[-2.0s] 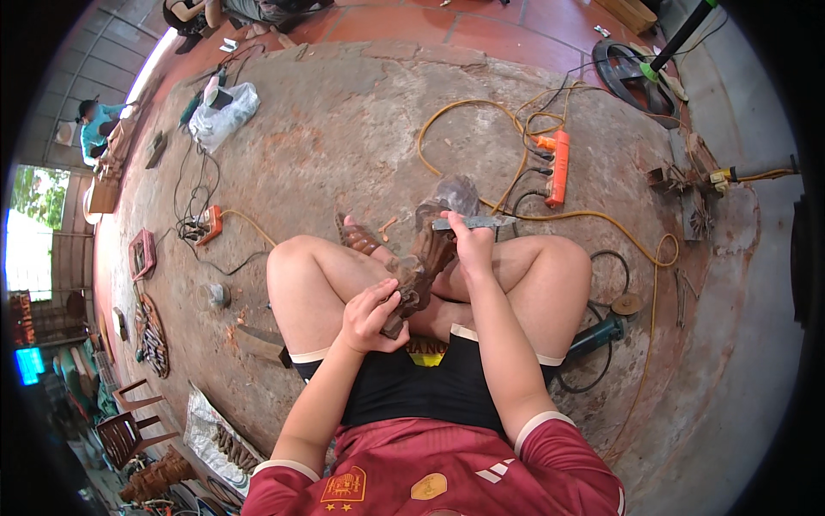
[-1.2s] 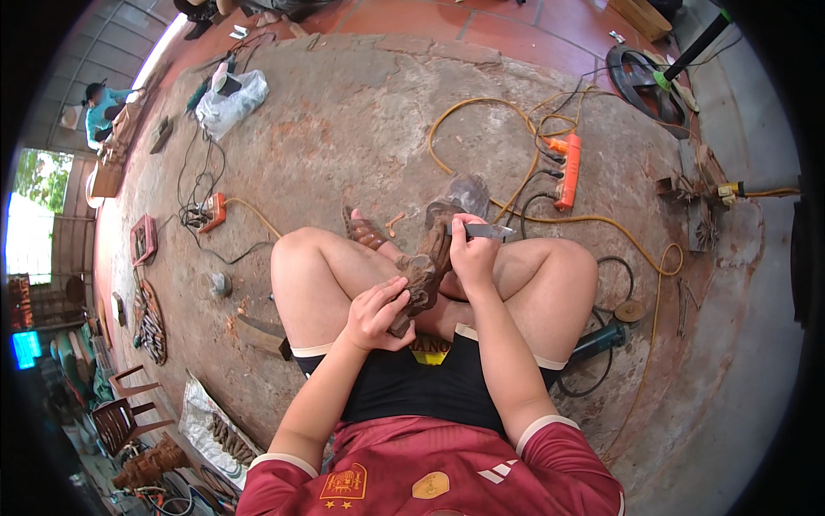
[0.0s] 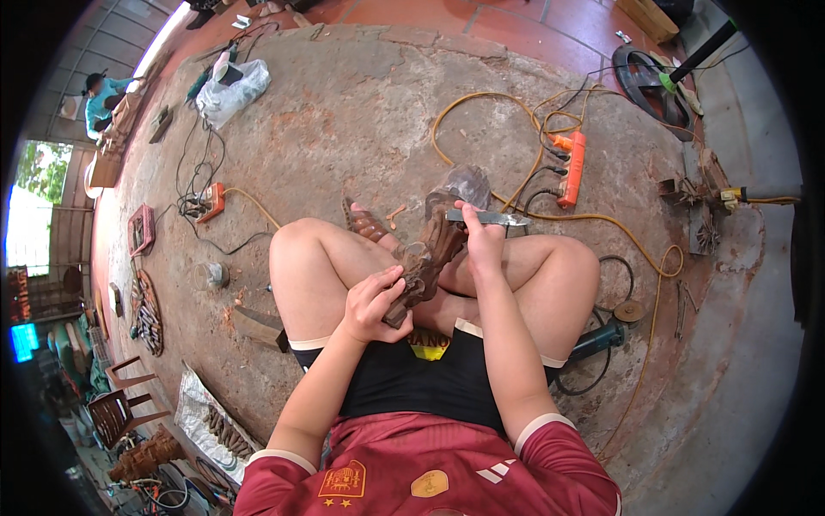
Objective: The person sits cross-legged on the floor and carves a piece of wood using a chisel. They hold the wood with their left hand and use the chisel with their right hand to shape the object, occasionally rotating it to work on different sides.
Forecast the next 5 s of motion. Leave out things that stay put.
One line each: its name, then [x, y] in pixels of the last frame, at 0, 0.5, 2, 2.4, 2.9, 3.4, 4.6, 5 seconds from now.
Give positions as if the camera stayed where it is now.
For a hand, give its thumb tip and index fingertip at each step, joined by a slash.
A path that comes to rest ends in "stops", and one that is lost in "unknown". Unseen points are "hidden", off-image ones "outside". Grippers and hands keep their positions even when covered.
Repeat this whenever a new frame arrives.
carved wooden statue: [434, 245] [436, 246] [437, 246] [440, 247] [440, 248] [437, 246] [429, 242] [418, 240]
right hand: [467, 205]/[459, 203] [462, 211]/[462, 212] [459, 209]/[459, 213] [470, 207]/[465, 209] [466, 205]/[468, 208] [461, 205]/[463, 212] [466, 205]/[466, 208] [479, 200]/[476, 206]

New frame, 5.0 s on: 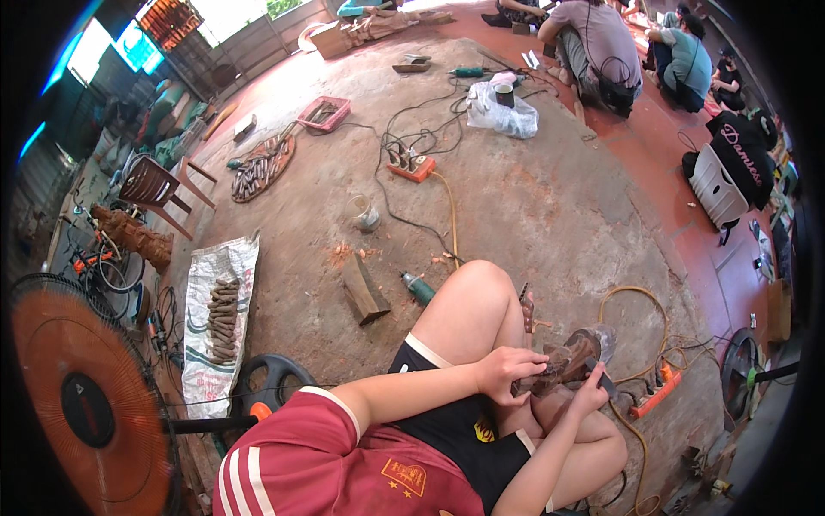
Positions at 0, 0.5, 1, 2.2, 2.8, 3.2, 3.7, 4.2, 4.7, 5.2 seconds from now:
left hand: [526, 393]/[545, 367] [520, 401]/[542, 386] [519, 396]/[538, 379] stops
right hand: [602, 365]/[594, 366] [603, 368]/[600, 367] [593, 364]/[593, 361] [587, 365]/[584, 362] stops

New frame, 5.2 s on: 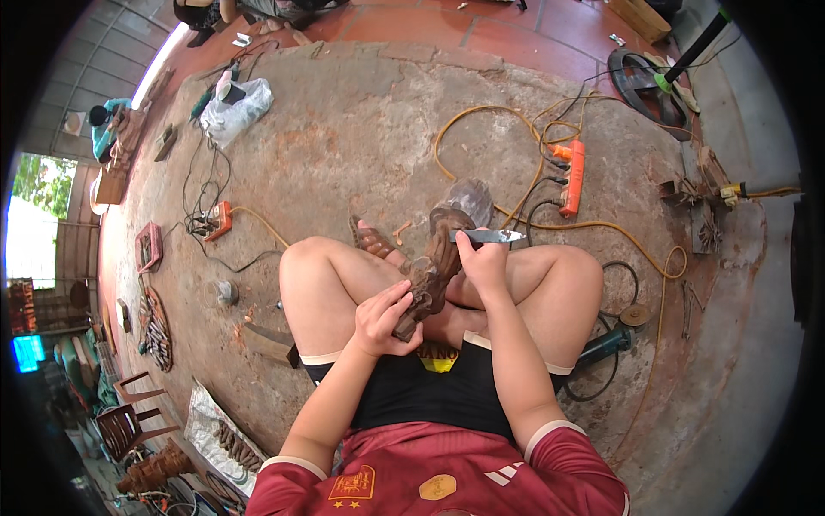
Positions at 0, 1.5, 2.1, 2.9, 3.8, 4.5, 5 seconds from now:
left hand: [417, 321]/[412, 295] [418, 326]/[418, 302] [417, 324]/[416, 302] [417, 325]/[417, 301] [418, 325]/[417, 302] [417, 327]/[421, 304] [420, 337]/[428, 311]

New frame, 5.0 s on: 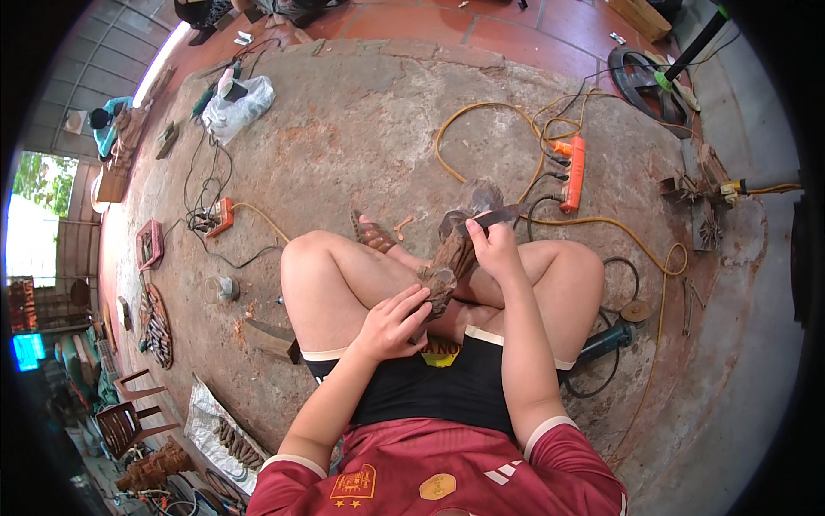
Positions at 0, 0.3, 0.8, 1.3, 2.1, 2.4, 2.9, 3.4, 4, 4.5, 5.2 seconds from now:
flat metal chisel blade: [494, 217] [482, 209] [467, 204] [481, 214] [478, 207] [464, 209] [478, 203] [466, 226] [474, 218] [475, 221] [491, 208]
right hand: [467, 221]/[473, 231] [463, 225]/[472, 225] [459, 227]/[472, 231] [468, 218]/[479, 234] [465, 217]/[474, 235] [459, 222]/[473, 233] [462, 221]/[475, 238] [452, 246]/[460, 253] [454, 233]/[467, 237] [458, 235]/[463, 238] [472, 215]/[476, 227]

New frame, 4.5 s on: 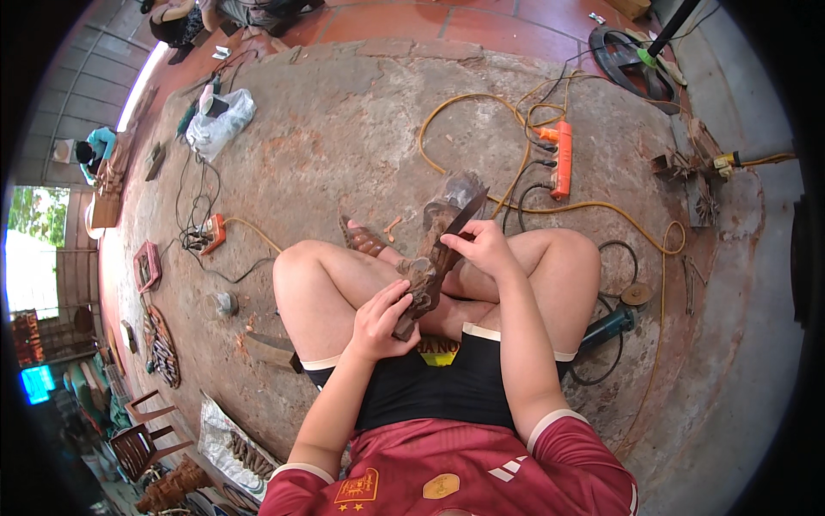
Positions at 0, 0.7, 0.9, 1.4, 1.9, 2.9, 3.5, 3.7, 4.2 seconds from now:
flat metal chisel blade: [464, 217] [480, 201] [480, 196] [493, 195] [489, 202] [483, 206] [482, 201] [483, 207] [504, 206]
right hand: [447, 232]/[453, 235] [461, 211]/[466, 222] [460, 211]/[471, 223] [468, 205]/[472, 222] [468, 214]/[478, 221] [468, 215]/[480, 221] [462, 213]/[466, 218] [460, 217]/[466, 223] [481, 210]/[488, 218]

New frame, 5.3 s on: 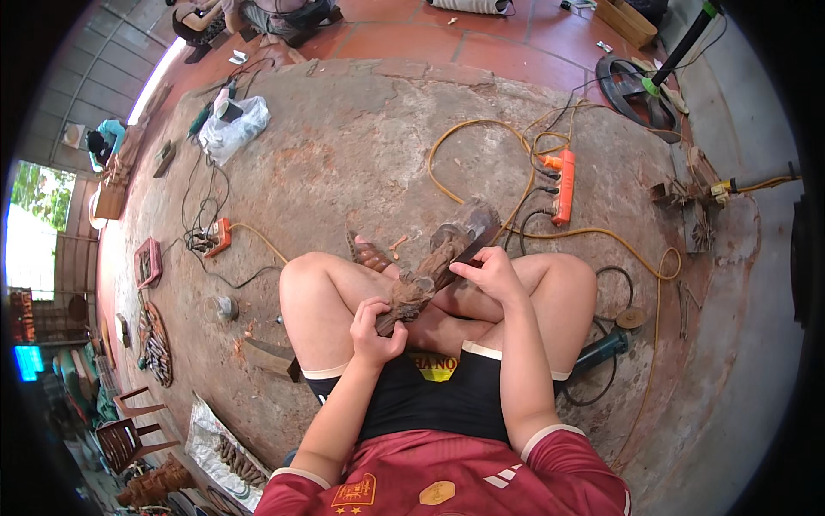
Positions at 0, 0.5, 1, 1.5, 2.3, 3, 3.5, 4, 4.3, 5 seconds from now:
carved wooden statue: [436, 264] [435, 265] [436, 251] [443, 219] [436, 274] [418, 281] stops
flat metal chisel blade: [472, 248] [468, 248] [491, 230] [500, 220] [481, 227] [449, 247] [458, 243] [450, 247] [457, 244] [467, 236]
left hand: [396, 321]/[387, 309] [396, 320]/[387, 308] [393, 291]/[384, 273] [395, 178]/[387, 188] [404, 321]/[403, 318] [386, 337]/[382, 334] stops
right hand: [454, 264]/[460, 267] [451, 261]/[458, 260] [467, 236]/[470, 232] [484, 218]/[484, 221] [456, 235]/[459, 239] [434, 265]/[441, 268] [437, 263]/[445, 264] [436, 262]/[444, 263] [440, 258]/[449, 261] [446, 246]/[452, 248]

